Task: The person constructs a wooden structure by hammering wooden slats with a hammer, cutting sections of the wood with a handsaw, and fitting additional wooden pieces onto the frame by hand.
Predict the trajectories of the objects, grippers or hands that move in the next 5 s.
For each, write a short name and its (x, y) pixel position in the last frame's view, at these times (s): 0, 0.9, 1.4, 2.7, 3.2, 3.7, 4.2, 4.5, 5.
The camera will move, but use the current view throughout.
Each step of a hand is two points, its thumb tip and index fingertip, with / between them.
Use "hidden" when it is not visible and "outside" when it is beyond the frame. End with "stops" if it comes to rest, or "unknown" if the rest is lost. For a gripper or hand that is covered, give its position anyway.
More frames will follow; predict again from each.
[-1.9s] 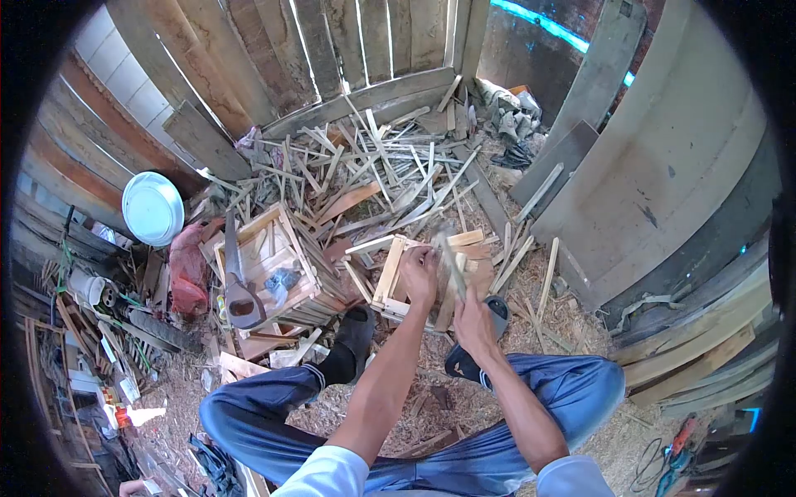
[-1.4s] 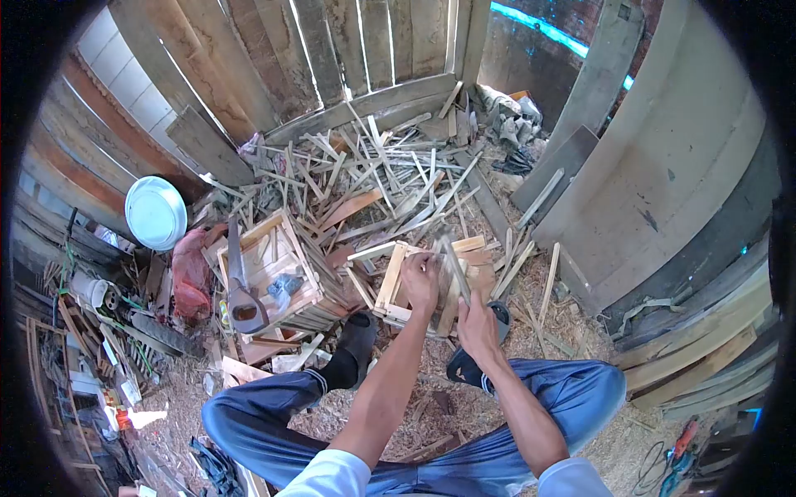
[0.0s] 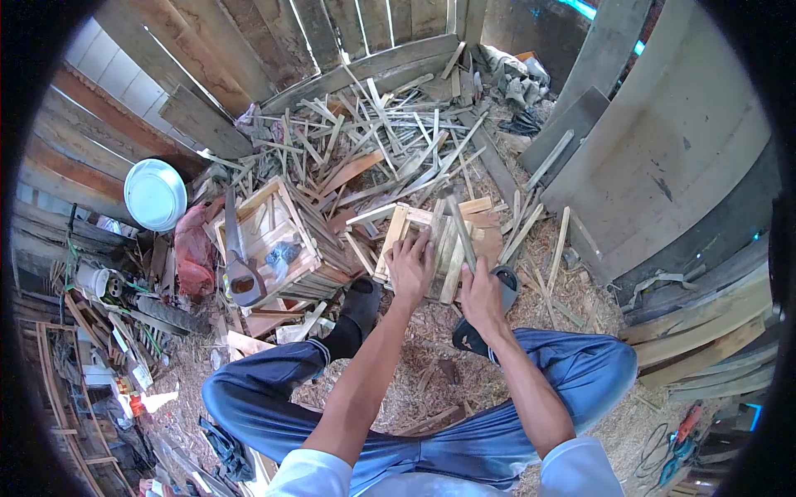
wooden-handled hammer: (464, 237) (460, 236) (461, 236) (456, 230) (442, 246) (474, 228) (468, 224) (463, 220) (476, 215)
right hand: (467, 265)/(476, 266) (465, 267)/(474, 270) (464, 263)/(473, 264) (459, 262)/(468, 263) (458, 268)/(468, 265) (474, 254)/(475, 258) (464, 254)/(471, 261) (465, 251)/(472, 253) (476, 247)/(482, 241)

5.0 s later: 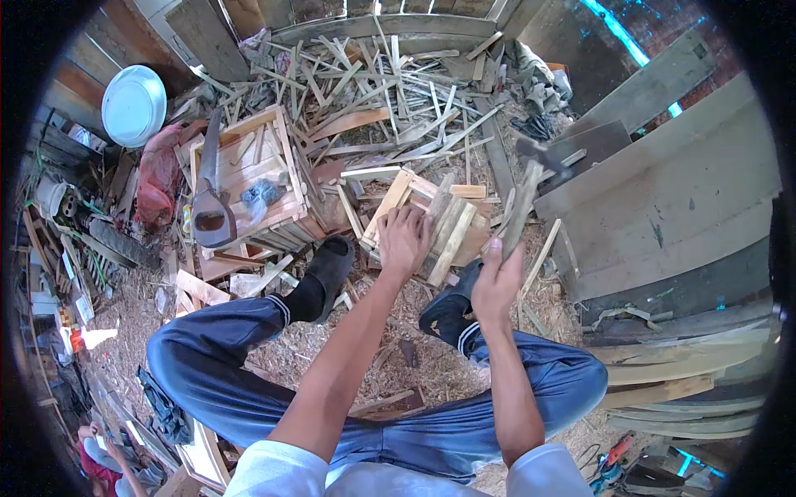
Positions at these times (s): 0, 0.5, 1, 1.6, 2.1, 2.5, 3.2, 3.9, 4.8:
wooden-handled hammer: (520, 209) (469, 219) (451, 240) (271, 203) (267, 198) stops
handsaw: (208, 180) (208, 180) (208, 180) (205, 173) (231, 169) (524, 206) (523, 226) (505, 271) (454, 285)
small slatted wooden frame: (417, 226) (416, 223) (417, 227) (420, 230) (420, 230) (420, 230) (414, 226) (407, 235) (401, 235)
left hand: (427, 217)/(422, 210) (415, 218)/(412, 207) (384, 227)/(385, 208) (226, 228)/(218, 217) (232, 174)/(234, 169) (469, 276)/(461, 252) (454, 268)/(424, 216) (400, 274)/(410, 223) (429, 245)/(409, 246)
right hand: (497, 239)/(500, 233) (467, 251)/(473, 256) (454, 274)/(461, 267) (286, 245)/(298, 202) (324, 222)/(339, 209) (537, 216)/(524, 214) (531, 276)/(525, 283) (505, 304)/(498, 320) (451, 330)/(450, 346)

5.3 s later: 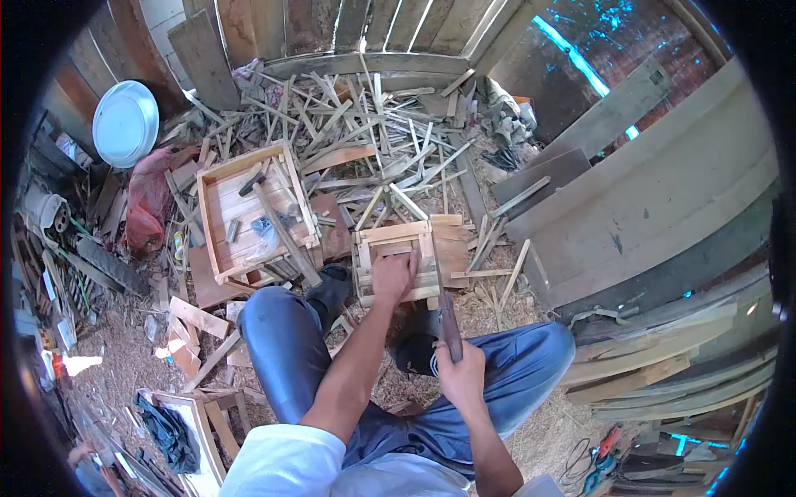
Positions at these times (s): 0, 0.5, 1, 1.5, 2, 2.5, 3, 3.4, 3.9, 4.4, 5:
handsaw: (444, 301) (448, 308) (454, 295) (467, 292) (442, 279) (437, 287) (444, 289) (451, 284) (438, 276) (435, 278) (445, 288)
left hand: (415, 253)/(408, 261) (413, 252)/(405, 266) (413, 252)/(404, 245) (411, 244)/(401, 218) (403, 245)/(396, 219) stops
right hand: (438, 339)/(443, 354) (444, 351)/(448, 359) (449, 336)/(453, 346) (470, 331)/(473, 344) (433, 308)/(441, 319) (424, 319)/(434, 326) (434, 331)/(445, 339) (446, 323)/(453, 337) (430, 307)/(438, 315) (426, 306)/(434, 316) (433, 321)/(440, 330)

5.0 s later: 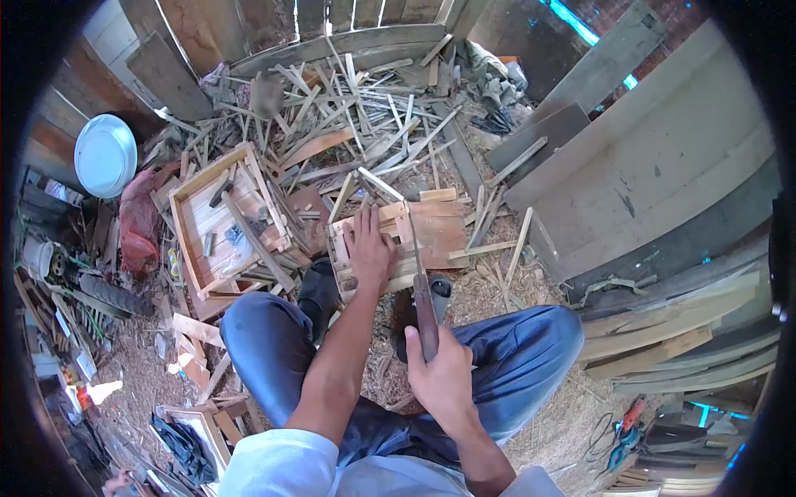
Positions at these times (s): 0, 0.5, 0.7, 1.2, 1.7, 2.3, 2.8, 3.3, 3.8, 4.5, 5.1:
handsaw: (420, 283) (403, 274) (416, 279) (435, 270) (449, 280) (509, 331) (465, 307) (451, 320) (446, 324) (447, 322) (445, 299)
small slatted wooden frame: (373, 248) (378, 245) (373, 245) (377, 245) (384, 245) (398, 267) (399, 275) (394, 277) (388, 263) (394, 278) (393, 277)
left hand: (382, 231)/(372, 204) (386, 229)/(376, 202) (382, 230)/(372, 202) (386, 226)/(374, 201) (396, 223)/(383, 200) (403, 250)/(407, 221) (409, 259)/(408, 230) (416, 255)/(407, 233) (415, 233)/(403, 217) (420, 256)/(408, 238) (421, 254)/(410, 237)
right hand: (407, 324)/(420, 331) (380, 315)/(398, 315) (408, 315)/(421, 324) (450, 309)/(449, 326) (467, 307)/(462, 326) (538, 358)/(525, 375) (476, 337)/(466, 352) (454, 360)/(459, 373) (444, 372)/(453, 385) (447, 368)/(453, 381) (444, 328)/(447, 340)

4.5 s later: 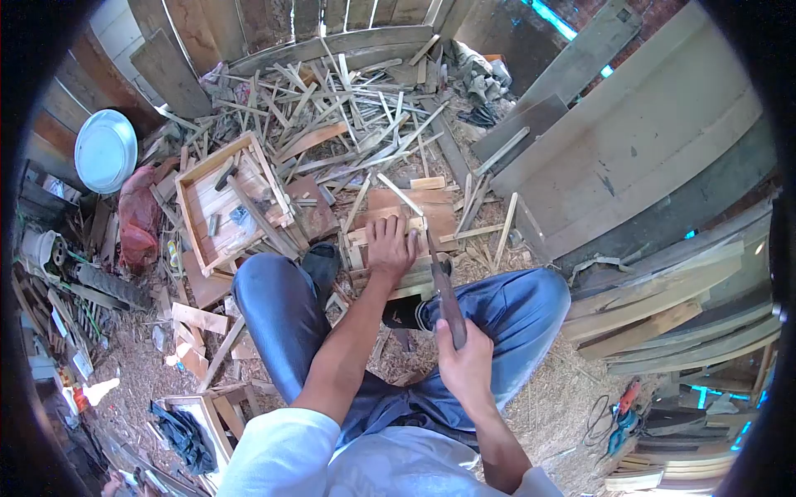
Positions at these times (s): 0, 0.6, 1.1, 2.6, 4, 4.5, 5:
handsaw: (440, 276) (438, 262) (443, 293) (433, 266) (426, 272) (434, 281) (432, 272)
left hand: (413, 229)/(402, 213) (414, 228)/(403, 213) (412, 220)/(401, 205) (408, 222)/(400, 208) (413, 207)/(397, 201) (415, 206)/(400, 200) (413, 213)/(400, 207)
right hand: (443, 318)/(449, 334) (438, 288)/(441, 301) (442, 327)/(445, 333) (432, 309)/(435, 308) (429, 308)/(431, 314) (431, 320)/(435, 321) (427, 312)/(431, 312)

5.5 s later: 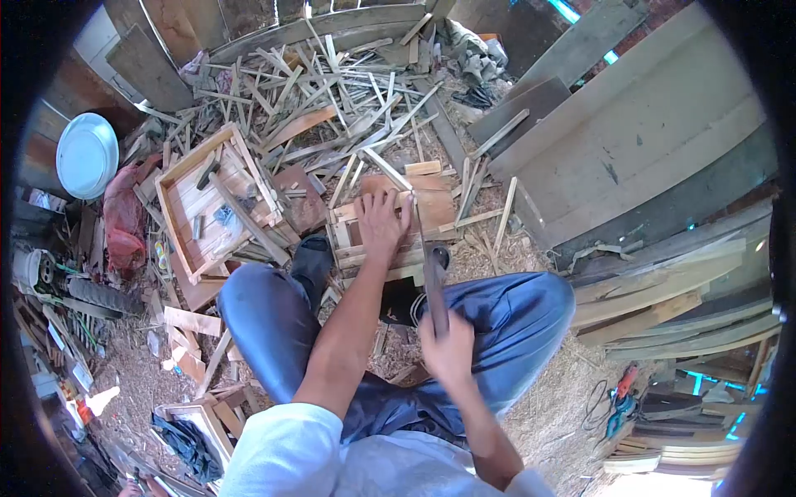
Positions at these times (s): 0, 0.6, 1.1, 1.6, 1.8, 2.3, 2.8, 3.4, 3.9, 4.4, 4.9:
handsaw: (430, 267) (430, 254) (440, 301) (429, 248) (437, 290) (427, 248) (440, 300) (467, 258) (435, 294) (425, 275) (429, 263)
right hand: (426, 314)/(433, 322) (427, 300)/(432, 305) (442, 345)/(443, 348) (426, 287)/(429, 296) (432, 342)/(435, 330) (422, 288)/(425, 289) (434, 343)/(437, 344) (477, 297)/(476, 312) (432, 337)/(437, 343) (420, 316)/(425, 321) (422, 299)/(429, 302)

